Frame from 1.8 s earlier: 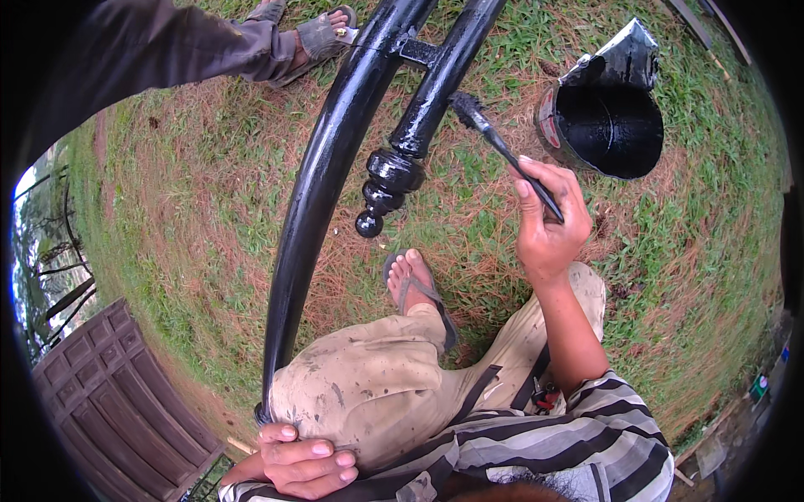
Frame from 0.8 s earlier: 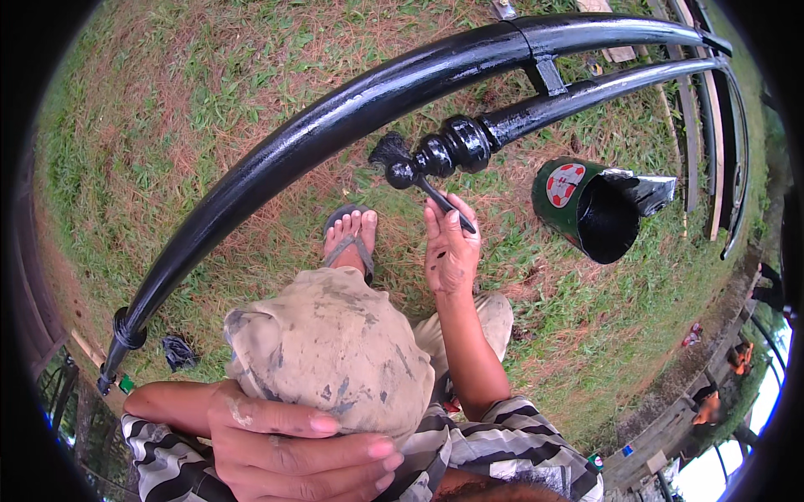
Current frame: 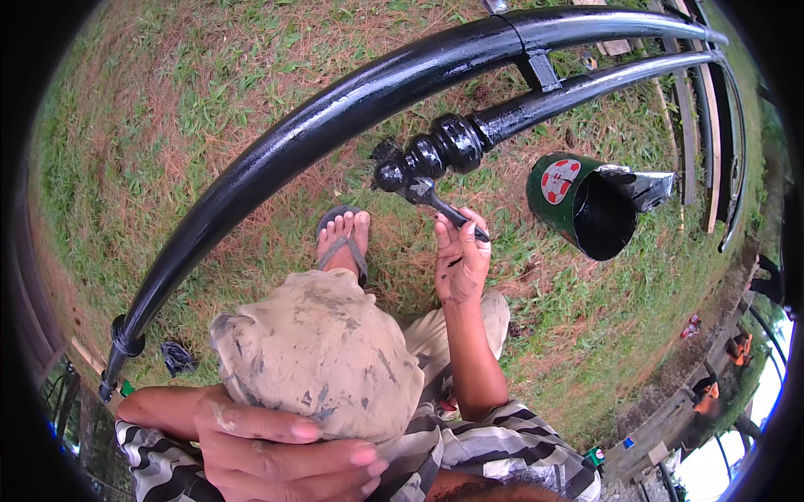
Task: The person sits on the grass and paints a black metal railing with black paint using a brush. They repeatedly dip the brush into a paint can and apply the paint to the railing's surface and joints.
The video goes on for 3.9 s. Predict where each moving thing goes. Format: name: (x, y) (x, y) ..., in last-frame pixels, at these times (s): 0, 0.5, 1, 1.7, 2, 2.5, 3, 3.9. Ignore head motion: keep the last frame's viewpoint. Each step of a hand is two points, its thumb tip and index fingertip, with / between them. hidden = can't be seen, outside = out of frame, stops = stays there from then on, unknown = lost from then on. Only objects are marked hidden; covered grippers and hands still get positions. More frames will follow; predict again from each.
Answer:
black-handled paintbrush: (432, 198) (420, 181) (430, 184) (550, 314) (549, 364) (523, 362) (590, 378) (698, 370)
green paint can with foil flap: (584, 203) (584, 203) (584, 203) (584, 203) (584, 203) (584, 203) (584, 203) (617, 220)
left hand: (343, 486)/(356, 486) (333, 501)/(345, 480) (314, 496)/(332, 477) (397, 489)/(420, 461) (391, 481)/(403, 457) (492, 470)/(502, 437) (600, 201)/(591, 167) (642, 187)/(629, 176)
right hand: (472, 224)/(464, 210) (460, 202)/(447, 190) (463, 210)/(456, 198) (552, 341)/(555, 324) (535, 374)/(545, 370) (512, 371)/(525, 369) (580, 396)/(590, 389) (698, 387)/(694, 376)

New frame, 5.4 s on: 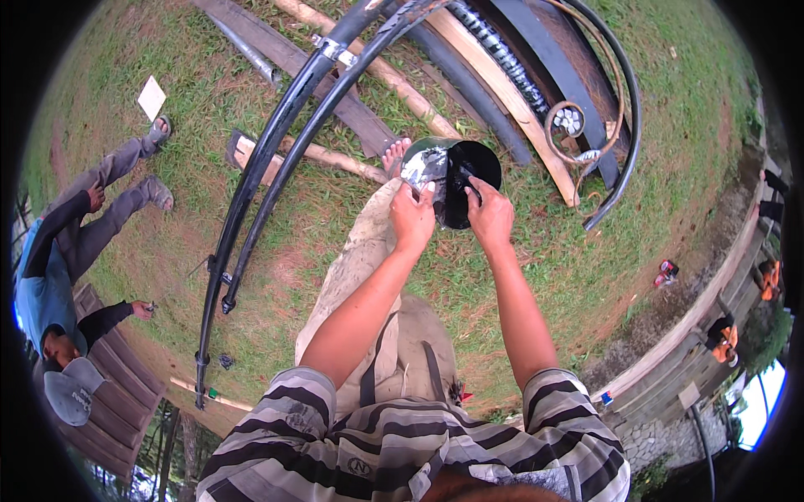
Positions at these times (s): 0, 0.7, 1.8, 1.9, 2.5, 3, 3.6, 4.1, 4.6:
black-handled paintbrush: (467, 184) (418, 107) (418, 137) (419, 136) (430, 119) (379, 121) (369, 107) (456, 64) (483, 74)
green paint can with foil flap: (452, 179) (422, 114) (407, 130) (407, 127) (408, 117) (370, 141) (338, 199) (340, 213) (343, 229)
left hand: (429, 185)/(417, 188) (393, 134)/(388, 142) (390, 169)/(387, 168) (390, 167)/(387, 166) (387, 151)/(383, 148) (354, 178)/(353, 179) (346, 239)/(353, 233) (347, 260)/(355, 253) (359, 270)/(366, 262)
right hand: (470, 189)/(473, 179) (424, 111)/(425, 105) (414, 133)/(414, 128) (414, 130)/(415, 126) (432, 113)/(432, 109) (398, 114)/(396, 113) (411, 86)/(399, 93) (488, 50)/(472, 59) (514, 67)/(498, 79)

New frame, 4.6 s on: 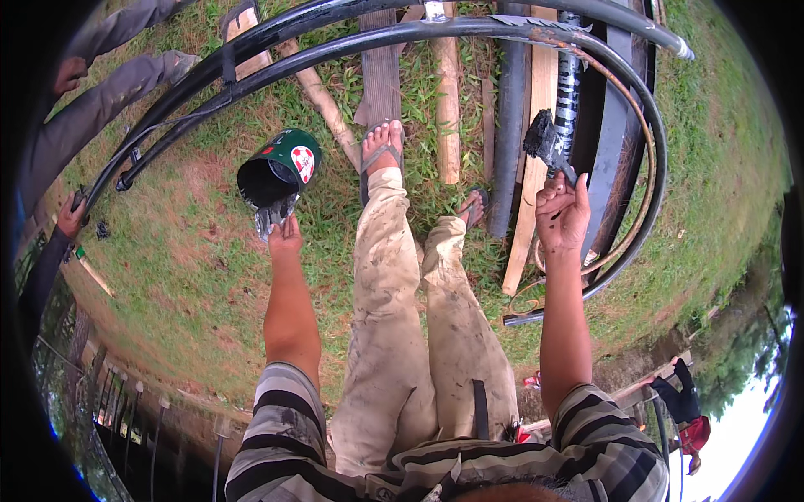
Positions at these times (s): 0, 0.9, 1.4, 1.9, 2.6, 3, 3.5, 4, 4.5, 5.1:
black-handled paintbrush: (554, 154) (611, 44) (530, 19) (513, 14) (591, 23) (610, 19) (580, 78) (521, 98) (556, 79) (536, 64)
left hand: (268, 225)/(279, 220) (461, 237)/(433, 192) (464, 233)/(431, 184) (460, 231)/(429, 181) (455, 230)/(424, 181) (456, 229)/(425, 180) (445, 234)/(418, 183) (419, 240)/(394, 192) (405, 229)/(383, 177) (403, 216)/(378, 163)
right hand: (587, 176)/(564, 173) (635, 40)/(623, 47) outside/(553, 14) outside/(534, 7) (595, 5)/(606, 17) (607, 4)/(617, 13) (601, 84)/(594, 82) (527, 106)/(525, 101) (551, 83)/(557, 78) (535, 68)/(538, 61)

